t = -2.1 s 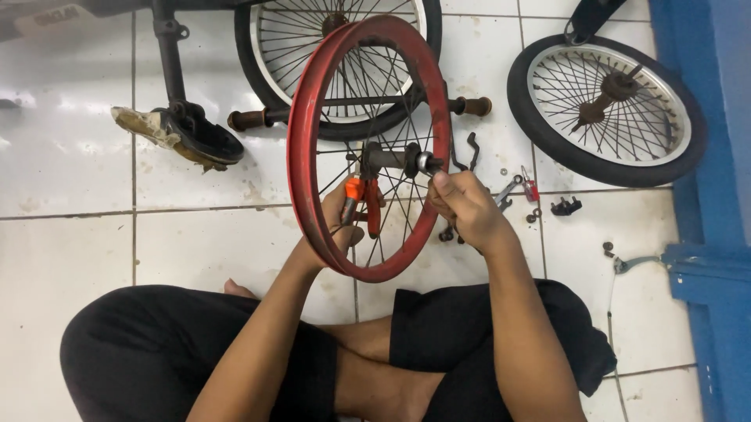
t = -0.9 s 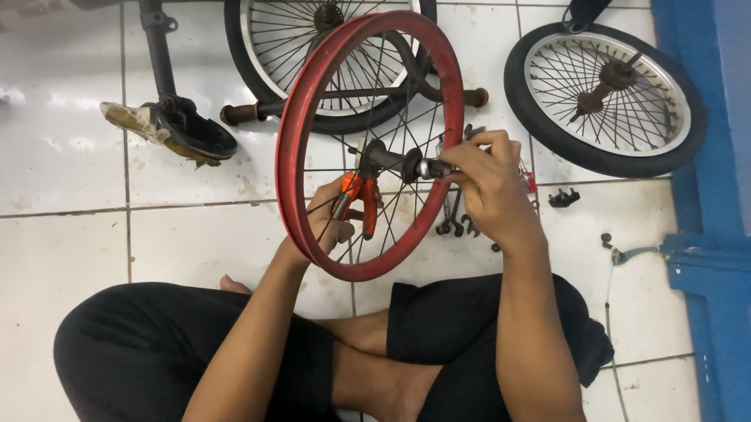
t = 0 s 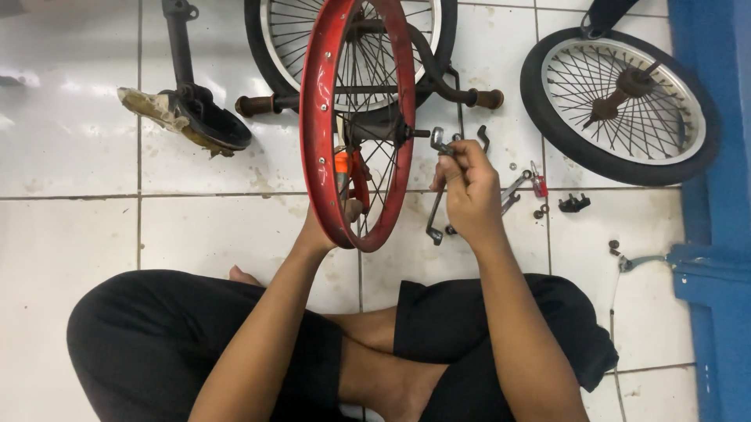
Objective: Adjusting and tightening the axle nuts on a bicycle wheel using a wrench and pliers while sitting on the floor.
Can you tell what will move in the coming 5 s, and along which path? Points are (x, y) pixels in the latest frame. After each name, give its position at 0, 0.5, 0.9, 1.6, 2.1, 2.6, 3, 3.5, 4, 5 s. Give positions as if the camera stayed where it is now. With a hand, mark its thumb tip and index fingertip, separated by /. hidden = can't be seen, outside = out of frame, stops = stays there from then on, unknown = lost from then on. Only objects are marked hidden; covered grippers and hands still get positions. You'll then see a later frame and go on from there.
red spoked bicycle wheel: (358, 123) (373, 128) (372, 130) (374, 131) (364, 125) (367, 128) (368, 132) (377, 136) (358, 122) (365, 137)
orange-handled pliers: (344, 168) (364, 175) (362, 176) (356, 175) (349, 166) (350, 170) (351, 175) (358, 179) (351, 168) (349, 177)
silver offset ring wrench: (440, 188) (424, 201) (429, 199) (453, 175) (454, 184) (432, 187) (450, 174) (460, 167) (483, 161) (444, 182)
left hand: (357, 219)/(371, 178) (369, 210)/(367, 176) (371, 213)/(368, 181) (365, 214)/(362, 175) (324, 227)/(324, 195) (320, 235)/(321, 200) (322, 235)/(325, 199) (320, 236)/(326, 198) (316, 234)/(322, 195) (352, 223)/(367, 166)
right hand: (446, 156)/(440, 156) (426, 163)/(419, 165) (421, 167)/(413, 165) (433, 159)/(424, 151) (447, 155)/(440, 147) (420, 159)/(413, 164) (426, 159)/(416, 158) (436, 156)/(436, 142) (461, 149)/(461, 136) (415, 166)/(411, 161)

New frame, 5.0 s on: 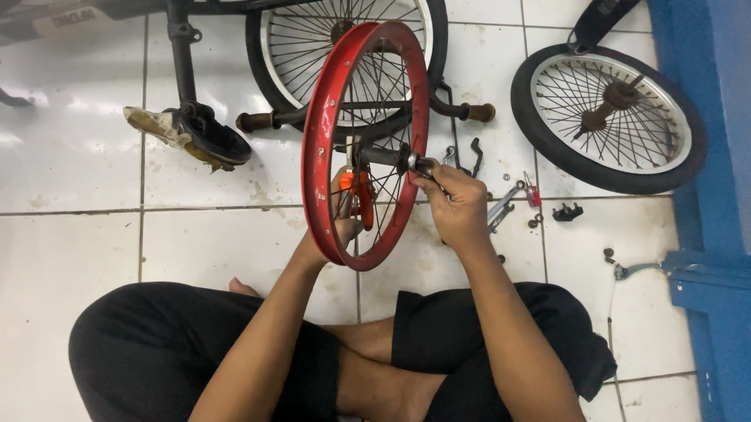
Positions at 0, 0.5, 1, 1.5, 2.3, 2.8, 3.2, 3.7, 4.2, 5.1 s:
red spoked bicycle wheel: (366, 147) (370, 153) (380, 152) (385, 156) (385, 157) (390, 159) (401, 161) (433, 173) (431, 170) (421, 168)
orange-handled pliers: (351, 185) (361, 192) (362, 188) (364, 188) (364, 191) (373, 191) (363, 185) (376, 193) (376, 191) (369, 189)
silver offset ring wrench: (444, 190) (460, 185) (467, 187) (458, 185) (452, 206) (456, 209) (455, 214) (460, 228) (460, 221) (455, 210)
left hand: (354, 230)/(368, 174) (357, 233)/(376, 183) (357, 234)/(373, 189) (356, 232)/(368, 190) (328, 246)/(336, 215) (373, 226)/(375, 190) (392, 221)/(381, 176) (370, 244)/(379, 182) (365, 233)/(368, 178) (365, 222)/(376, 191)
right hand: (415, 175)/(411, 169) (440, 166)/(437, 155) (433, 156)/(458, 156) (424, 168)/(452, 172) (426, 170)/(445, 170) (426, 177)/(440, 170) (422, 164)/(425, 193) (440, 177)/(443, 195) (441, 185)/(442, 199) (439, 191)/(436, 199)

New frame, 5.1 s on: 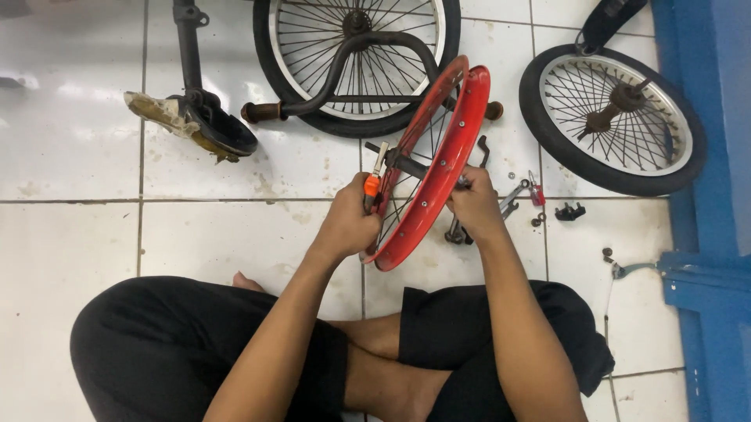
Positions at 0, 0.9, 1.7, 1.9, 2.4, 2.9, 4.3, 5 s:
red spoked bicycle wheel: (426, 165) (429, 171) (424, 174) (420, 172) (396, 160) (384, 161) (394, 166) (413, 165)
orange-handled pliers: (372, 185) (378, 186) (374, 186) (371, 185) (357, 179) hidden (359, 187) (370, 185)
silver offset ring wrench: (459, 209) (461, 217) (456, 213) (453, 212) (463, 214) (448, 210) (450, 253) (447, 253)
left hand: (368, 220)/(379, 188) (381, 214)/(377, 175) (365, 222)/(372, 199) (365, 216)/(373, 192) (365, 209)/(374, 193) (375, 206)/(369, 204) (377, 213)/(375, 205) (368, 215)/(375, 200)
right hand: (442, 190)/(440, 198) (447, 198)/(441, 201) (437, 197)/(435, 204) (439, 200)/(435, 204) (446, 179)/(463, 160) (447, 164)/(468, 158) (452, 181)/(452, 197) (451, 183)/(445, 193)

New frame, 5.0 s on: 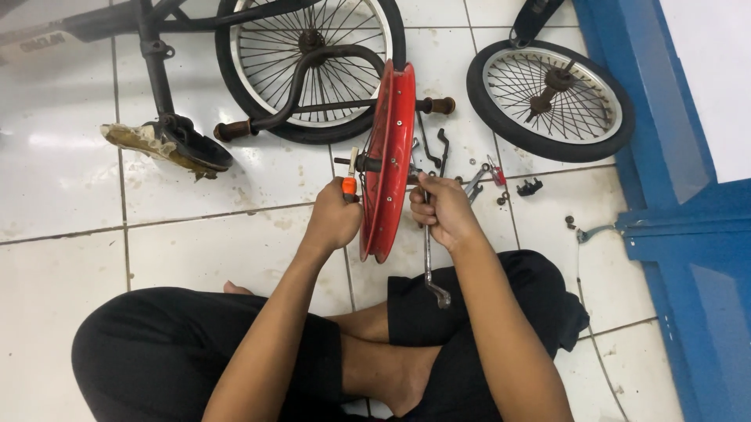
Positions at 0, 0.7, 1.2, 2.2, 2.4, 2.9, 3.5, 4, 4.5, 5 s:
silver offset ring wrench: (427, 238) (418, 235) (419, 239) (414, 235) (421, 235) (425, 236) (428, 232) (424, 237) (415, 236) (442, 233)
right hand: (423, 174)/(418, 183) (422, 174)/(429, 173) (424, 181)/(422, 174) (419, 185)/(423, 177) (421, 184)/(424, 179) (420, 177)/(407, 202) (424, 198)/(419, 181) (421, 202)/(417, 180) (420, 200)/(416, 177) (426, 185)/(417, 186)

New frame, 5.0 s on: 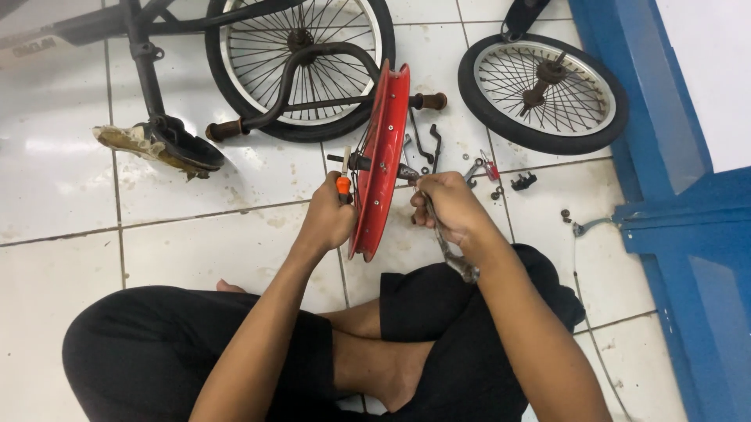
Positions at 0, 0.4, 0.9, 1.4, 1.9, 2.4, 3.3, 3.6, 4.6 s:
silver offset ring wrench: (438, 229) (424, 234) (421, 235) (413, 235) (405, 220) (412, 226) (435, 233) (427, 233) (421, 237)
right hand: (420, 181)/(412, 182) (423, 193)/(418, 180) (418, 191)/(419, 178) (413, 188)/(403, 188) (403, 190)/(401, 178) (409, 190)/(408, 176) (428, 189)/(427, 174) (419, 186)/(418, 178) (417, 185)/(417, 188)

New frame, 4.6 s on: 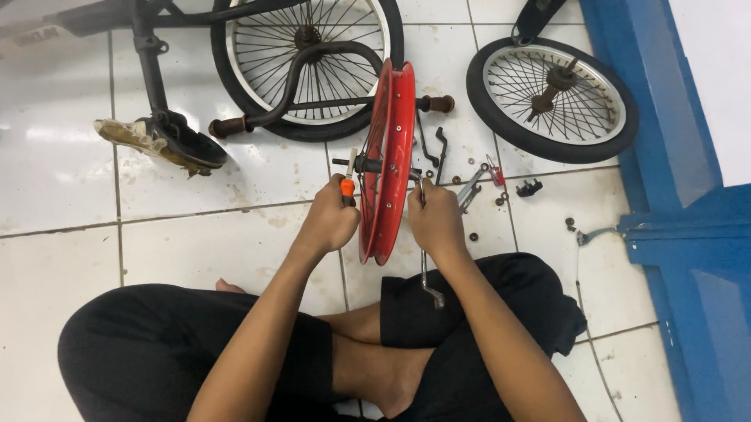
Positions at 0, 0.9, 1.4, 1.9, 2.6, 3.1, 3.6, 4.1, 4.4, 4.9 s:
silver offset ring wrench: (422, 240) (449, 234) (441, 237) (434, 235) (406, 221) (407, 210) (445, 234) (427, 234) (421, 234) (408, 220)
right hand: (420, 188)/(420, 192) (450, 188)/(446, 181) (435, 192)/(422, 196) (425, 190)/(413, 196) (417, 187)/(418, 182) (412, 186)/(411, 181) (439, 195)/(425, 195) (420, 197)/(412, 190) (415, 198)/(408, 187) (414, 190)/(416, 184)

